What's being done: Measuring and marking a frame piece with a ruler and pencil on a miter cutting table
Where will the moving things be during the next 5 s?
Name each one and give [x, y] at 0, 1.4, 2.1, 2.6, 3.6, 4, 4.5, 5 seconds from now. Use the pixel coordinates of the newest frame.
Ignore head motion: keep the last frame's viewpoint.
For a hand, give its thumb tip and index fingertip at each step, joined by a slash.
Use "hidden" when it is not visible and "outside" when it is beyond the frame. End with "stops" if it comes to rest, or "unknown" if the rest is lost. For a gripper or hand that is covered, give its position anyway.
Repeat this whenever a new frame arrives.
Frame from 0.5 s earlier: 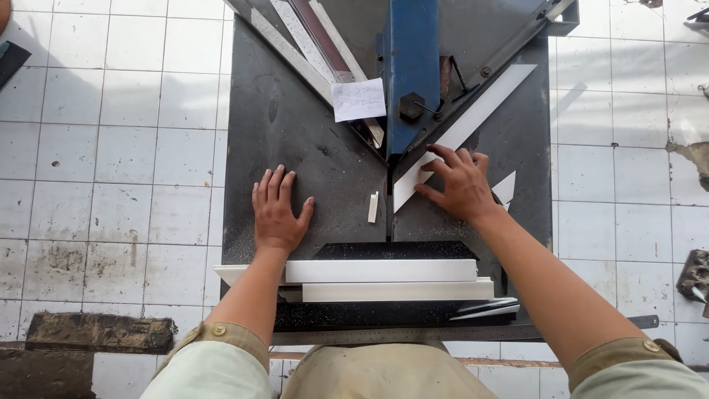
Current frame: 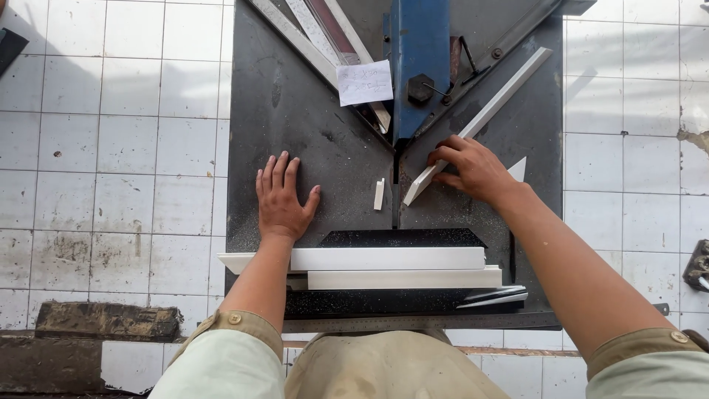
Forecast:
white mitered frame piece: [476, 125] [468, 109] [470, 98] [468, 95] [468, 102] [471, 92] [471, 77] [468, 100]
left hand: [318, 188]/[297, 160] [318, 191]/[297, 163] [318, 176]/[299, 151] [320, 175]/[300, 149] [319, 184]/[299, 157] [320, 172]/[301, 147] [321, 160]/[300, 134] [320, 180]/[299, 154]
right hand: [432, 179]/[431, 161] [428, 159]/[439, 135] [428, 147]/[441, 124] [428, 144]/[440, 121] [427, 152]/[439, 131] [430, 142]/[442, 120] [430, 129]/[441, 106] [427, 150]/[440, 127]

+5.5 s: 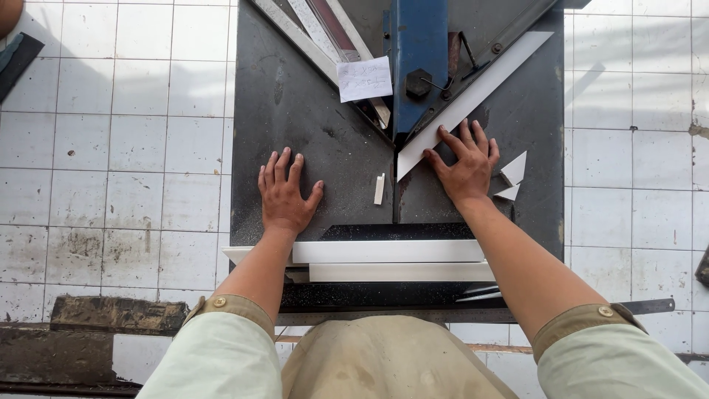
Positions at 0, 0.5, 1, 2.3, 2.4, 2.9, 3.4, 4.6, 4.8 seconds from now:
white mitered frame piece: [470, 100] [470, 99] [469, 101] [469, 88] [468, 85] [468, 98] stops
left hand: [321, 183]/[301, 157] [321, 183]/[301, 157] [322, 183]/[301, 157] [320, 172]/[300, 146] [320, 167]/[300, 143] [320, 177]/[301, 151] stops
right hand: [428, 151]/[441, 129] [428, 151]/[442, 129] [428, 151]/[441, 129] [428, 140]/[441, 119] [427, 135]/[440, 115] [427, 146]/[440, 125] stops

